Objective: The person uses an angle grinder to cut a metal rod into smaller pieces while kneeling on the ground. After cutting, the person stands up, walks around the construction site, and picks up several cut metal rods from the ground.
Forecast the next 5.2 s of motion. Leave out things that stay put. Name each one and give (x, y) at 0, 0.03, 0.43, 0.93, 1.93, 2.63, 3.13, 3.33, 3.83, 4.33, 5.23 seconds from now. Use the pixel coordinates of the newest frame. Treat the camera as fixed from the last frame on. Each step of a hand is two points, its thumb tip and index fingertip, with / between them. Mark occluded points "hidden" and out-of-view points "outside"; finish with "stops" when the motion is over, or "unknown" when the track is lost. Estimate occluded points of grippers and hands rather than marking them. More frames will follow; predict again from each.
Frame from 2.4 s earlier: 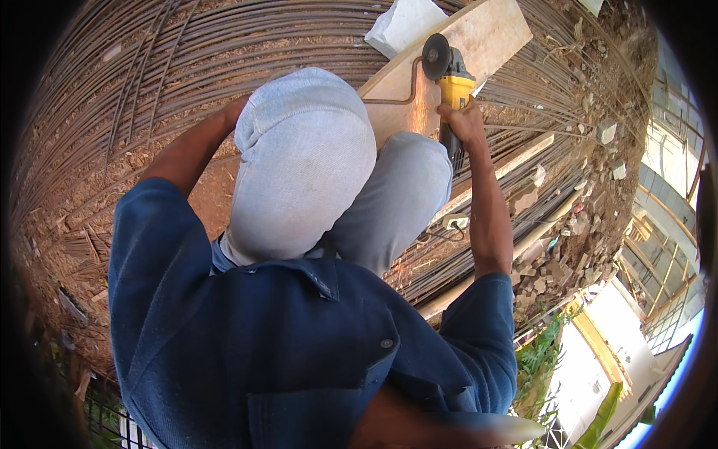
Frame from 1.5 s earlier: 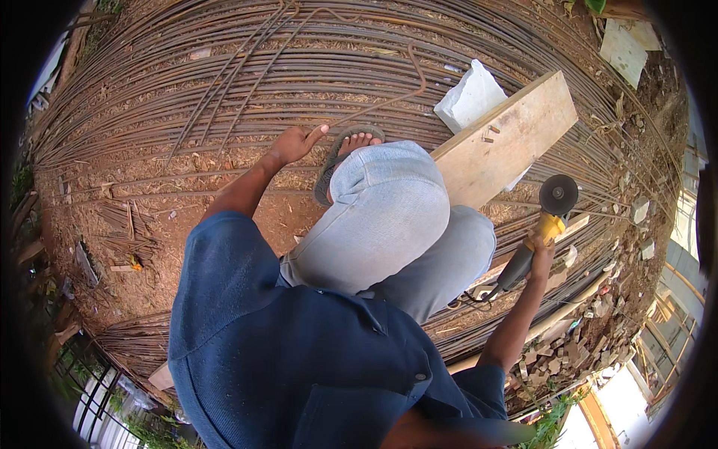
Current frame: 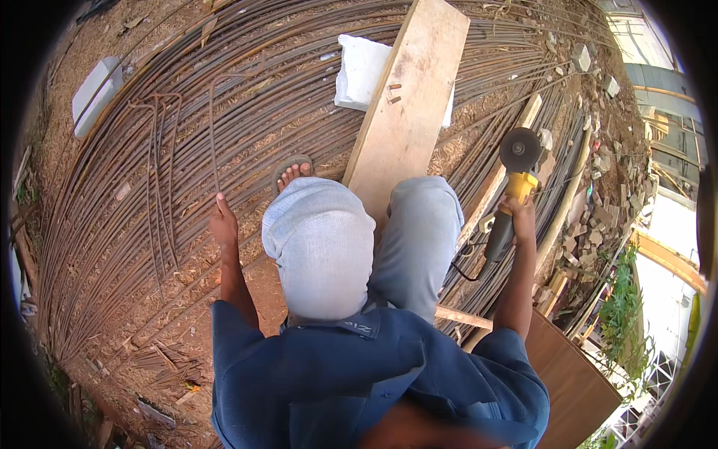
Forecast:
yellow and black angle grinder: (517, 189) (516, 187) (493, 171) (512, 214) (456, 134) (456, 131) stops
rusty metal rod with a hooked end: (213, 152) (225, 151) (307, 130) (351, 70) (332, 113) stops
left hand: (222, 190)/(225, 202) (230, 193)/(232, 204) (268, 193)/(265, 195) (318, 77)/(291, 85) (298, 157)/(290, 175) (300, 154)/(287, 167) (305, 156)/(290, 165) stops
right hand: (507, 199)/(510, 191) (504, 198)/(507, 189) (482, 185)/(487, 171) (503, 222)/(507, 213) (448, 150)/(453, 139) (450, 148)/(456, 130) (449, 143)/(453, 132) (450, 143)/(453, 132) (449, 144)/(451, 136) (447, 139)/(449, 129) (447, 141)/(448, 130)

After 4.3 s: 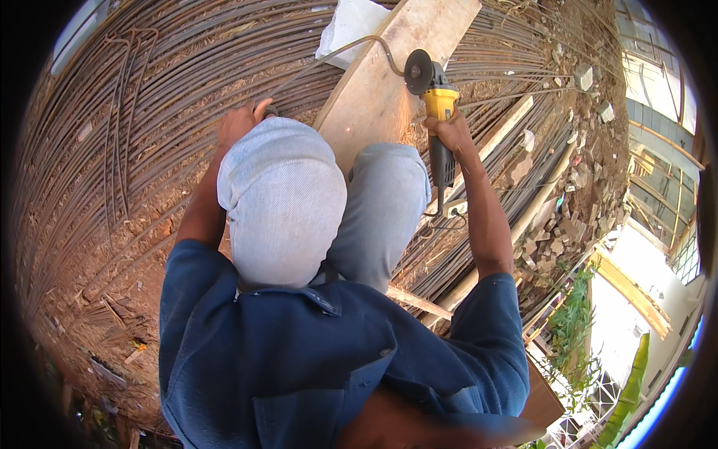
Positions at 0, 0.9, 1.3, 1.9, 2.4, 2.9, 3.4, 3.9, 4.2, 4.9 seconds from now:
yellow and black angle grinder: (439, 108) (439, 107) (439, 108) (438, 107) (438, 109) (438, 107) (438, 107) (437, 107) (473, 130) (496, 178)
rusty metal rod with a hooked end: (307, 68) (307, 69) (308, 69) (308, 70) (307, 70) (308, 69) (305, 71) (307, 70) (295, 69) (123, 106)
left hand: (274, 115)/(255, 116) (276, 114)/(255, 118) (276, 108)/(255, 118) (275, 106)/(256, 117) (276, 107)/(256, 118) (275, 107)/(255, 118) (277, 111)/(254, 114) (277, 109)/(254, 116) (260, 107)/(253, 122) (137, 124)/(135, 142)
right hand: (429, 119)/(432, 110) (428, 121)/(431, 110) (426, 123)/(432, 113) (427, 123)/(430, 114) (427, 124)/(431, 117) (426, 122)/(431, 112) (427, 121)/(431, 112) (425, 121)/(428, 112) (462, 140)/(465, 134) (482, 182)/(482, 179)

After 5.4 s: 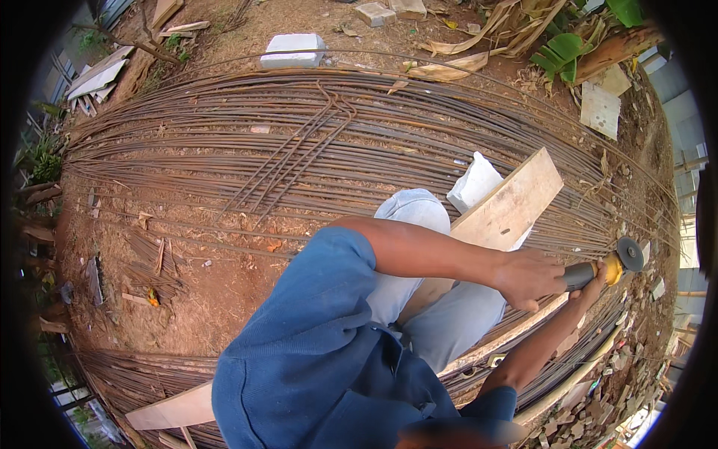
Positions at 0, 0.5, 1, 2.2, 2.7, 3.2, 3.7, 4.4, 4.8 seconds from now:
yellow and black angle grinder: (606, 271) (590, 234) (579, 249) (584, 301) (538, 231) (505, 225) (502, 231) stops
left hand: (538, 306)/(554, 290) (538, 275)/(545, 269) (530, 292)/(546, 285) (537, 205)/(525, 203) (512, 280)/(507, 278) (475, 286)/(467, 275) (478, 184)/(477, 190) (305, 188)/(278, 156) (297, 181)/(286, 171)
right hand: (601, 259)/(595, 259) (577, 227)/(572, 230) (565, 244)/(561, 246) (577, 292)/(570, 291) (529, 232)/(516, 226) (483, 241)/(493, 245) (478, 246)/(492, 247) (540, 342)/(559, 344) (551, 345)/(571, 358)

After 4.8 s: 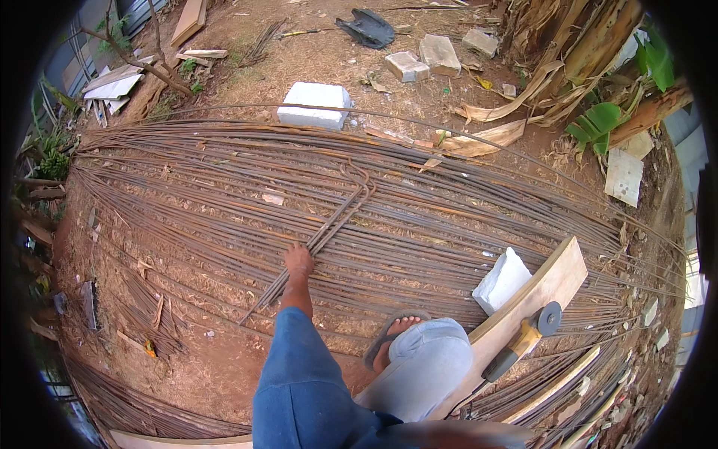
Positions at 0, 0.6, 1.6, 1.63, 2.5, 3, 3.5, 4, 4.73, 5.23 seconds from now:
bunch of bent rusty metal rods: (314, 244) (346, 245) (338, 268) (338, 267) (295, 389) (289, 384) (284, 360) (158, 215) (242, 54) (263, 46)
left hand: (310, 259)/(299, 246) (349, 273)/(343, 277) (340, 321)/(326, 323) (341, 320)/(327, 323) (290, 442)/(272, 447) (280, 447)/outside (254, 384)/(251, 381) (152, 127)/(154, 136) (221, 6)/(232, 2) (202, 106)/(206, 116)
right hand: (554, 441)/(570, 447) (555, 438)/(569, 439) (597, 393)/(607, 387) (600, 393)/(610, 387) (606, 435)/(609, 422) (623, 233)/(604, 219) (525, 261)/(521, 270) (448, 61)/(449, 71) (234, 158)/(245, 188) (251, 111)/(259, 131)

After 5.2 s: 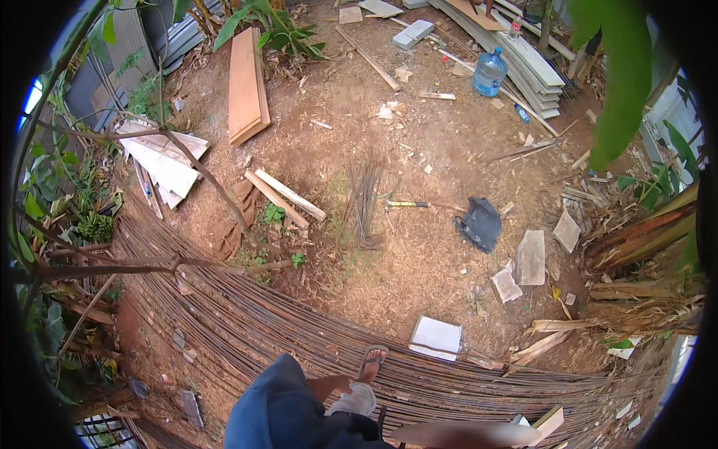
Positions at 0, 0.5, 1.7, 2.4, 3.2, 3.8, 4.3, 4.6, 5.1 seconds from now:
left hand: (358, 368)/(355, 362) (360, 331)/(354, 328) unknown
right hand: (434, 435)/(434, 436) outside outside (429, 428)/(426, 427) (526, 228)/(523, 232) (488, 170)/(487, 177) (475, 143)/(475, 148) (490, 200)/(488, 211) (462, 247)/(455, 254)

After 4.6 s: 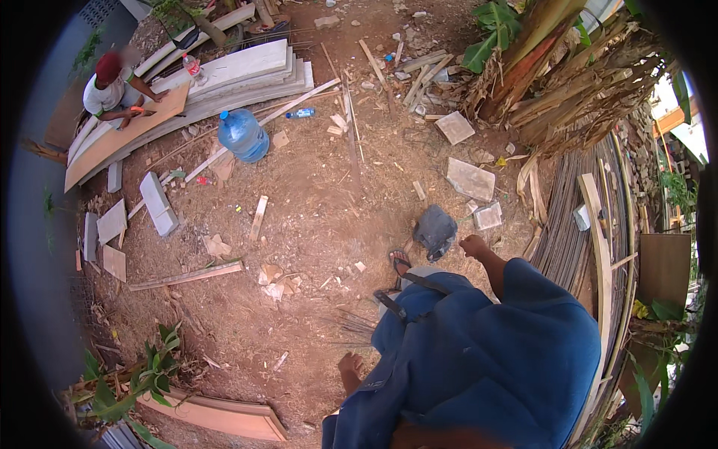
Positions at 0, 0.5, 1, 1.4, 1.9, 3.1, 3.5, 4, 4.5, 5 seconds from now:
left hand: (344, 353)/(344, 351) (330, 263)/(327, 265) (379, 267)/(374, 270) (449, 246)/(446, 248) (504, 217)/(498, 219) (583, 153)/(579, 155) (597, 148)/(593, 149) (606, 131)/(603, 132) (588, 112)/(587, 114) (609, 121)/(606, 123)
right hand: (456, 246)/(461, 249) (489, 287)/(486, 290) (463, 361)/(457, 364) (529, 333)/(525, 334) (537, 318)/(531, 320) (610, 241)/(604, 243) (609, 236)/(604, 239) (612, 202)/(607, 204) (624, 190)/(620, 194) (625, 192)/(621, 196)

